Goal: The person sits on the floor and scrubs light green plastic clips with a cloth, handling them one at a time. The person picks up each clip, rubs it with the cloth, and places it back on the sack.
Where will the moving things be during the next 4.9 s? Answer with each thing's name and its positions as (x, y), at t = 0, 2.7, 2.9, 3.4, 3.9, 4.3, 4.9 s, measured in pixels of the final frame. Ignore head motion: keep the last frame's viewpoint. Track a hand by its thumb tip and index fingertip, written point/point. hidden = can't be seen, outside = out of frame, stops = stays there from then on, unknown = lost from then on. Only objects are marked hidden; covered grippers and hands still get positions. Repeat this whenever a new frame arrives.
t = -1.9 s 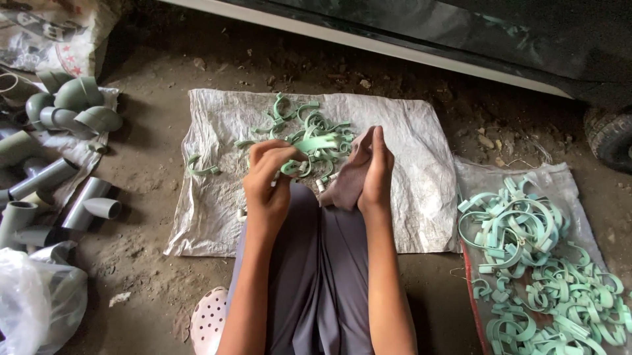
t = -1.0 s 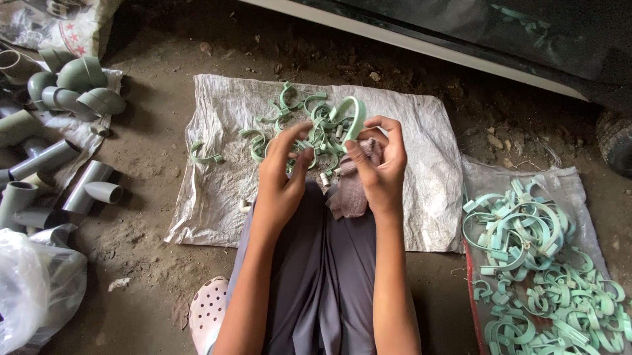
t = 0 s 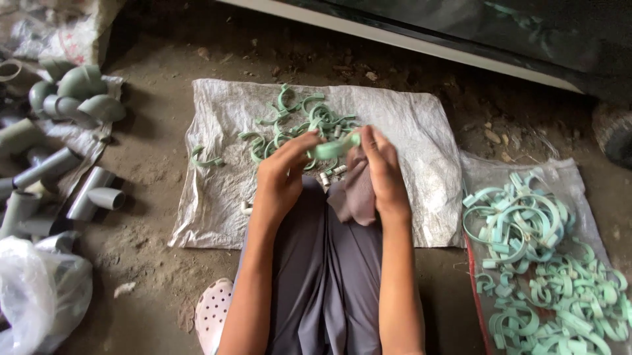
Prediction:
light green curved plastic clip: (333, 149) (310, 95) (331, 80) (388, 165) (325, 166) (370, 172) (358, 118)
dusty pink cloth: (354, 192) (316, 93) (323, 124) (386, 198) (405, 191) (421, 172) (459, 143)
left hand: (309, 155)/(321, 138) (223, 300)/(251, 268) (246, 350)/(273, 307) (389, 201)/(386, 155) (310, 172)/(330, 151) (367, 174)/(370, 154) (351, 121)/(360, 108)
right hand: (361, 131)/(343, 141) (317, 106)/(317, 93) (332, 116)/(346, 97) (362, 199)/(375, 202) (433, 197)/(461, 175) (462, 178)/(460, 172) (473, 143)/(514, 128)

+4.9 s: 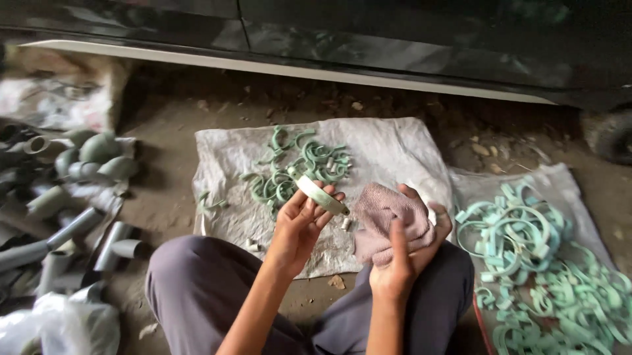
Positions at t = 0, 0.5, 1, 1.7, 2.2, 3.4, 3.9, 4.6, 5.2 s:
light green curved plastic clip: (320, 195) (265, 187) (260, 205) (264, 201) (304, 195) (302, 178) (298, 188) stops
dusty pink cloth: (390, 221) (318, 178) (274, 208) (302, 201) (323, 210) (308, 197) (323, 188) (317, 189) (317, 191)
left hand: (313, 202)/(323, 183) (251, 192)/(262, 173) (275, 207)/(276, 194) (258, 200)/(267, 190) (286, 192)/(298, 188) (291, 197)/(288, 178) (300, 194)/(293, 182) (296, 196)/(292, 188) (296, 195)/(294, 189)
right hand: (398, 223)/(431, 207) (322, 164)/(325, 154) (274, 208)/(266, 210) (301, 197)/(301, 195) (308, 202)/(324, 195) (302, 194)/(303, 189) (318, 189)/(320, 176) (315, 183)/(310, 189) (317, 178)/(314, 187)

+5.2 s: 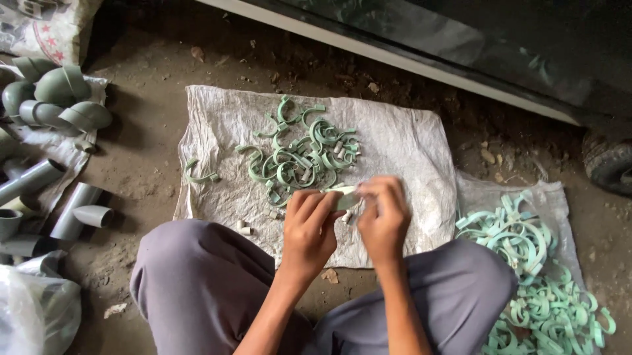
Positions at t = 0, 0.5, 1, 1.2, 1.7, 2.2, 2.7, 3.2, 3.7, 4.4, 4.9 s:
light green curved plastic clip: (343, 196) (348, 200) (347, 200) (352, 208) (361, 215) (364, 213) (361, 204) (359, 200) (355, 197) (368, 213) (359, 206)
dusty pink cloth: (364, 200) (374, 203) (384, 206) (388, 207) (400, 213) (404, 212) (389, 203) (379, 203) (387, 211) (400, 223) (384, 220)
left hand: (341, 204)/(340, 195) (344, 206)/(345, 196) (348, 212)/(348, 205) (345, 212)/(345, 198) (354, 222)/(358, 198) (360, 224)/(359, 203) (354, 214)/(353, 200) (356, 207)/(354, 196) (351, 206)/(350, 195) (360, 222)/(363, 204) (348, 207)/(351, 197)
right hand: (366, 185)/(361, 195) (374, 196)/(359, 210) (363, 206)/(351, 220) (388, 190)/(384, 201) (400, 200)/(396, 197) (389, 202)/(399, 195) (387, 193)/(376, 193) (384, 190)/(369, 192) (369, 200)/(354, 205) (399, 189)/(398, 186) (381, 195)/(374, 194)

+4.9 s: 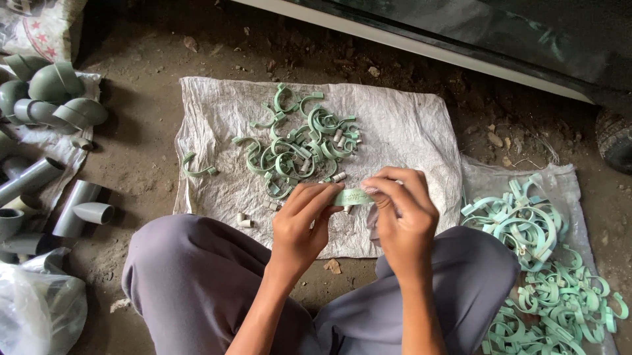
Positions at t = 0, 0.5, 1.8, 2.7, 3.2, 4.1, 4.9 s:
light green curved plastic clip: (352, 197) (345, 196) (346, 199) (350, 186) (328, 154) (351, 194) (316, 177)
dusty pink cloth: (378, 211) hidden (372, 212) (383, 218) (390, 222) (398, 216) (354, 191)
left hand: (340, 198)/(343, 187) (340, 197)/(343, 189) (337, 201)/(340, 191) (333, 202)/(336, 187) (301, 188)/(303, 172) (351, 208)/(344, 189) (309, 197)/(300, 176)
right hand: (374, 185)/(366, 184) (377, 193)/(349, 196) (364, 186)/(360, 185) (371, 200)/(354, 197) (400, 188)/(400, 178) (395, 192)/(393, 183) (361, 191)/(350, 193)

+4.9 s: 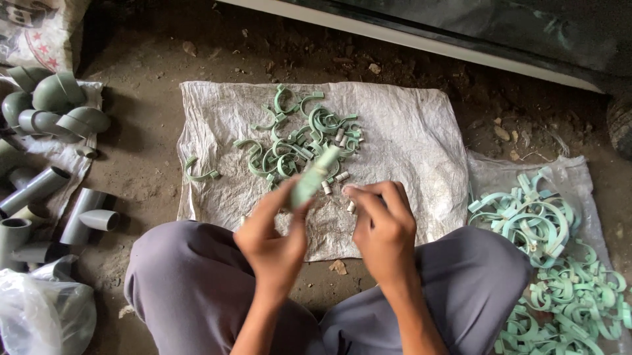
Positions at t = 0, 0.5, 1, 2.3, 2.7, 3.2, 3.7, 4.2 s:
light green curved plastic clip: (312, 179) (341, 193) (346, 188) (342, 191) (343, 193) (345, 191) (348, 197) (338, 198)
dusty pink cloth: (353, 192) (348, 190) (409, 194) (381, 188) (385, 190) (391, 193) (419, 176) (366, 201)
left hand: (306, 200)/(295, 178) (339, 206)/(334, 189) (340, 208)/(336, 190) (342, 205)/(334, 185) (343, 211)/(332, 187) (337, 204)/(332, 185) (341, 213)/(335, 189) (324, 216)/(326, 201)
right hand: (359, 192)/(348, 194) (354, 186)/(344, 182) (413, 173)/(411, 166) (394, 181)/(375, 181) (373, 197)/(353, 201) (403, 182)/(383, 190) (436, 176)/(418, 174) (372, 197)/(353, 197)

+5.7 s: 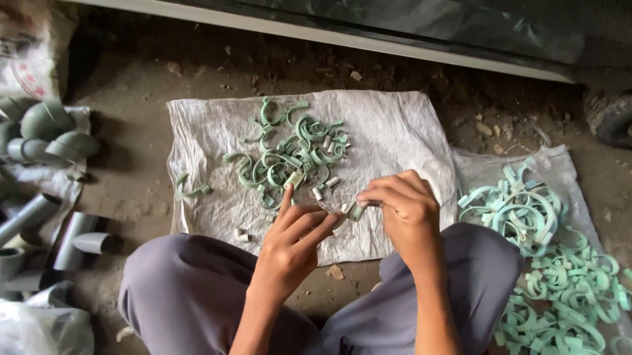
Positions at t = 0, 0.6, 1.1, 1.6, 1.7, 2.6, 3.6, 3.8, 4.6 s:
light green curved plastic clip: (339, 216) (330, 226) (325, 219) (322, 213) (317, 212) (325, 220) (331, 208) (341, 153) (308, 191)
dusty pink cloth: hidden (398, 200) (379, 229) (334, 221) (332, 220) (350, 205) (381, 218) (375, 221) (316, 237)
left hand: (316, 222)/(339, 216) (307, 236)/(323, 223) (315, 231)/(312, 212) (310, 222)/(319, 206) (299, 220)/(313, 205) (302, 229)/(325, 212) (320, 220)/(290, 180) (293, 212)/(293, 199) (302, 224)/(288, 200)
right hand: (382, 194)/(361, 200) (389, 186)/(383, 181) (376, 197)/(374, 187) (337, 206)/(330, 197) (333, 203)/(331, 189) (338, 190)/(339, 178) (372, 188)/(371, 185) (366, 201)/(367, 172) (310, 222)/(307, 228)

